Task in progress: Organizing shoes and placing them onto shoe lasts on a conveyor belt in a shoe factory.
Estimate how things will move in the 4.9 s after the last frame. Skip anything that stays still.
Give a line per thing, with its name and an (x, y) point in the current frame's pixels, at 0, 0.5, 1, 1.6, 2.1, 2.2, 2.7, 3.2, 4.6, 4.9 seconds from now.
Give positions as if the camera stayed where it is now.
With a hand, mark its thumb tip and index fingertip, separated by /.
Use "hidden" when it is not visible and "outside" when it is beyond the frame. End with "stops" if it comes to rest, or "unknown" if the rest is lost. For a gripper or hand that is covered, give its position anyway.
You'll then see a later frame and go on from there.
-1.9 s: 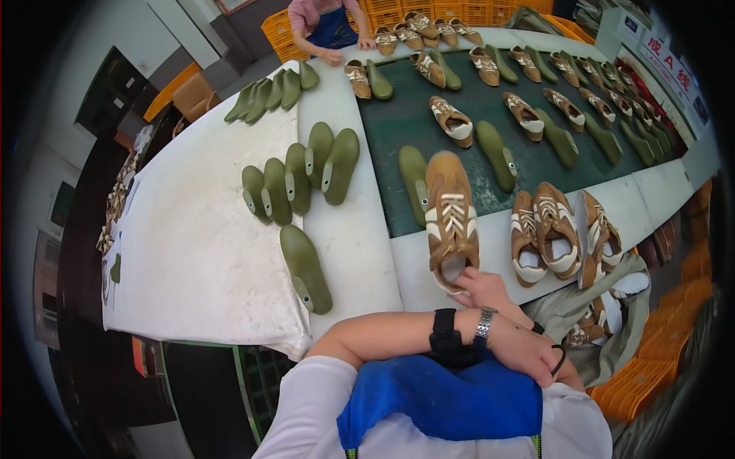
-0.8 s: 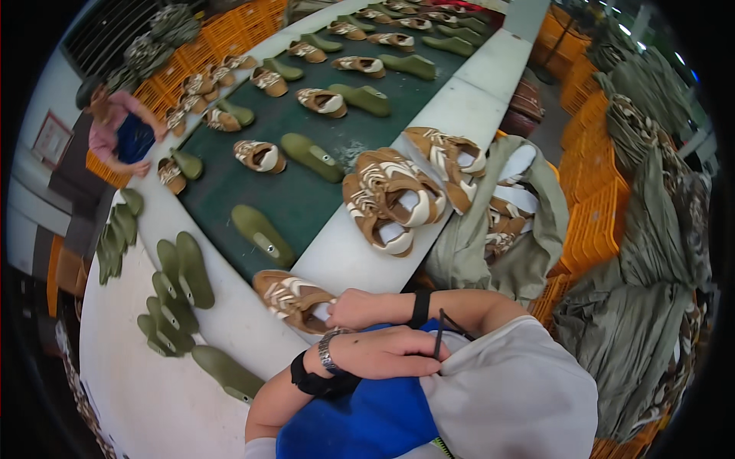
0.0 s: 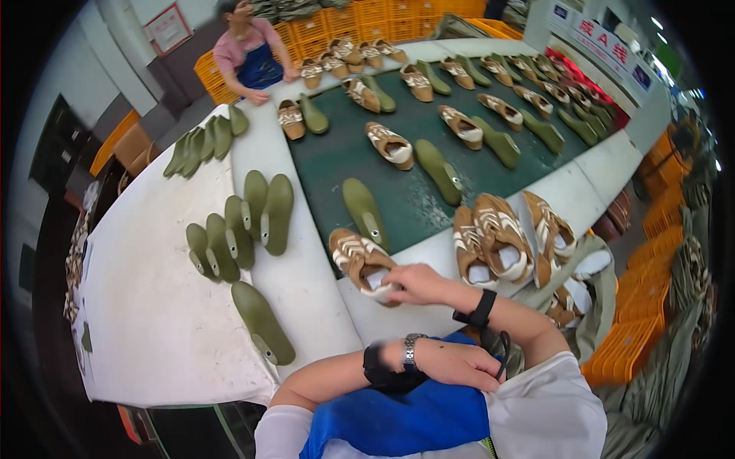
brown and white sneaker upper: (364, 265) (321, 177) (346, 173) stops
grey-green sack of shoe uppers: (571, 298) (571, 298) (571, 298) (571, 298) (582, 321) (597, 325) (594, 331) (580, 314) (594, 322) (645, 309)
left hand: (495, 389)/(495, 391) (446, 337)/(448, 347) (451, 395)/(464, 399) (524, 369)/(520, 366) (501, 330)/(503, 313) (506, 320)/(502, 314) (512, 335)/(505, 330) (493, 329)/(489, 318) (500, 345)/(501, 328) (530, 348)/(542, 313)
right hand: (391, 297)/(386, 283) (333, 201)/(326, 190) (403, 302)/(388, 290) (547, 380)/(554, 391) (597, 334)/(594, 334) (618, 342)/(617, 340) (609, 356)/(602, 353) (589, 295)/(590, 302) (562, 377)/(558, 372) (663, 269)/(662, 257)

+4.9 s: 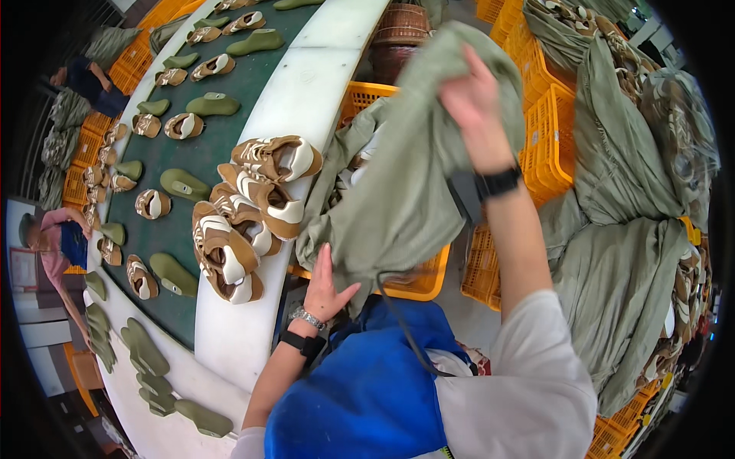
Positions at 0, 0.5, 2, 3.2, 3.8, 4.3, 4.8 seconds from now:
grey-green sack of shoe uppers: (396, 184) (379, 181) (179, 393) stops
green plastic shoe last: (203, 418) (203, 418) (203, 418) (161, 419) (154, 409) stops
left hand: (355, 287)/(328, 248) (337, 270)/(326, 250) (208, 416)/(198, 418) (207, 386)/(210, 372) (197, 338)/(204, 336) (239, 436)/(261, 435) (229, 432)/(247, 413)
right hand: (464, 49)/(444, 37) (391, 148)/(393, 134) (213, 389)/(213, 384) (177, 343)/(166, 340) (29, 180)/(34, 176) unknown

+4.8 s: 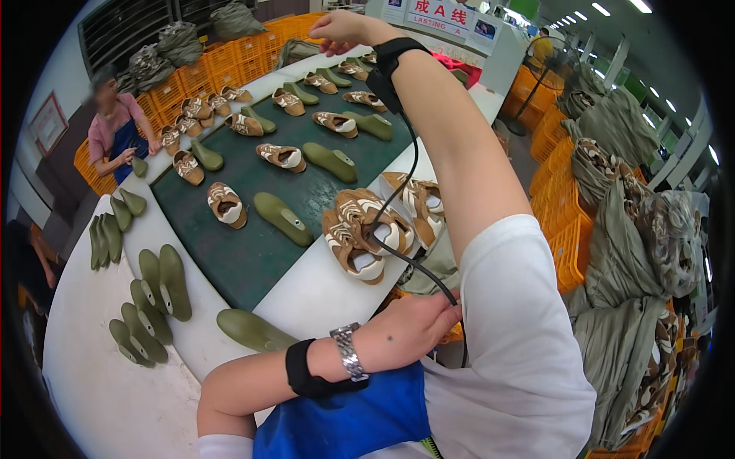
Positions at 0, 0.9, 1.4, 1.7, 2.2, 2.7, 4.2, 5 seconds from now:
brown and white sneaker upper: (374, 221) (374, 221) (374, 221) (374, 221) (374, 221) (370, 219) (369, 163) (353, 62)
green plastic shoe last: (255, 332) (241, 345) (241, 305) (213, 261) (237, 251) stops
left hand: (458, 316)/(461, 310) (410, 374)/(395, 374) (392, 361)/(377, 362) (351, 338)/(341, 347) (386, 335)/(374, 339) (435, 377)/(449, 362) (452, 340)/(451, 322) (457, 349)/(455, 349)
right hand: (310, 36)/(312, 40) (276, 354)/(255, 333) (251, 290)/(248, 284) (229, 274)/(222, 260) (295, 280)/(282, 269) (386, 239)/(386, 225) (390, 157)/(386, 158) (366, 41)/(367, 47)

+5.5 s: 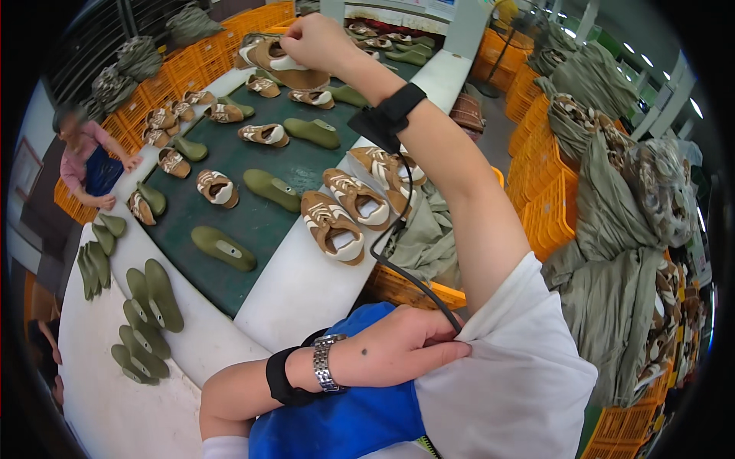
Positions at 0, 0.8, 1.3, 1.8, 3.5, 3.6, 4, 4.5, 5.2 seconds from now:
brown and white sneaker upper: (281, 61) (262, 294) (192, 240) (199, 230) stops
green plastic shoe last: (163, 295) (163, 295) (163, 295) (163, 295) (163, 295) (163, 295) (163, 295) (174, 302) (260, 344)
green plastic shoe last: (140, 295) (140, 295) (140, 295) (140, 295) (140, 295) (140, 295) (140, 295) (148, 305) (210, 368)
left hand: (462, 355)/(456, 348) (370, 346)/(356, 346) (295, 318)/(292, 325) (331, 326)/(321, 332) (197, 381)/(177, 375) (189, 374)/(167, 369) (170, 306)/(154, 302) (177, 315)/(170, 326) (219, 393)/(219, 387)
right hand: (285, 45)/(288, 47) (289, 303)/(288, 304) (189, 257)/(178, 248) (266, 316)/(250, 309) (261, 309)/(248, 303) (260, 309)/(248, 303) (262, 315)/(252, 309) (256, 316)/(247, 308) (256, 301)/(247, 299)

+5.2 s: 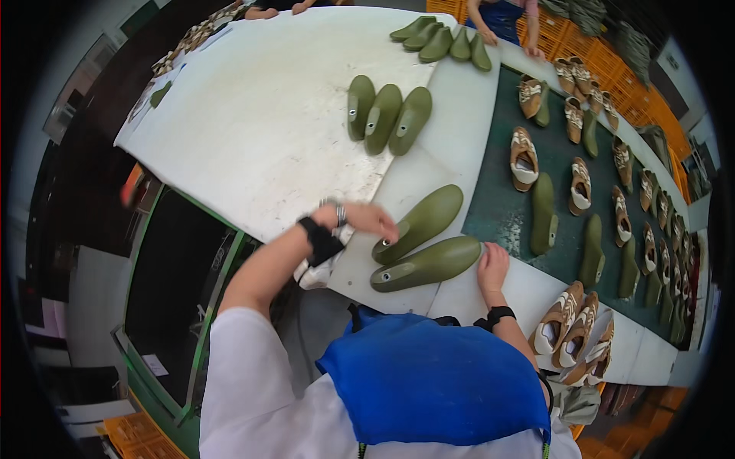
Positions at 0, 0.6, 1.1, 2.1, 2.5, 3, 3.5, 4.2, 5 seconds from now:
green plastic shoe last: (419, 221) (466, 211) (466, 211) (466, 211) (466, 211) (466, 211) (466, 211) (466, 211) (447, 234)
green plastic shoe last: (410, 119) (410, 119) (410, 120) (425, 142) (443, 143) (451, 144) (441, 148) (429, 169) (428, 175)
green plastic shoe last: (382, 118) (382, 115) (386, 108) (415, 116) (426, 120) (433, 121) (421, 124) (411, 145) (403, 160)
green plastic shoe last: (359, 107) (357, 97) (359, 103) hidden hidden hidden (394, 107) (378, 122) (377, 127)
left hand: (394, 236)/(394, 230) (393, 128)/(372, 104) (406, 124)/(388, 115) (348, 110)/(343, 109) (393, 140)/(379, 119) (419, 162)/(410, 135) (423, 158)/(405, 142) (416, 185)/(405, 156) (404, 289)/(405, 256)
right hand: (486, 255)/(487, 245) (482, 259)/(485, 248) (481, 262)/(484, 250) (475, 259)/(482, 249) (474, 259)/(481, 248) (474, 259)/(482, 248) (475, 257)/(482, 247) (480, 261)/(482, 252) (478, 270)/(480, 250)

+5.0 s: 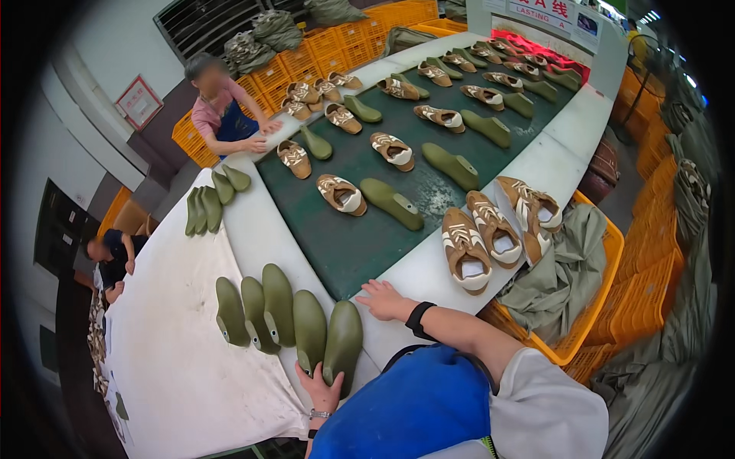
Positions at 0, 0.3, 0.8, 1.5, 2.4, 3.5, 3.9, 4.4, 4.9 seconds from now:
brown and white sneaker upper: (465, 249) (465, 249) (465, 249) (465, 249) (465, 249) (465, 249) (465, 249) (461, 247) (443, 250)
green plastic shoe last: (342, 345) (349, 336) (363, 320) (362, 321) (347, 297) (323, 259) stops
green plastic shoe last: (309, 330) (311, 320) (318, 313) (315, 314) (314, 317) (312, 316) (314, 314) stops
left hand: (344, 377)/(318, 362) (356, 358)/(331, 345) (327, 324)/(321, 318) (326, 326)/(321, 322) (329, 325)/(325, 320) (328, 327)/(326, 322) (324, 326)/(322, 320) stops
right hand: (373, 309)/(359, 298) (362, 322)/(354, 306) (356, 369)/(347, 355) (356, 365)/(351, 355) (344, 326)/(346, 322) (340, 283)/(332, 279) (356, 290)/(343, 281) (468, 301)/(466, 290) (463, 252)/(465, 257)

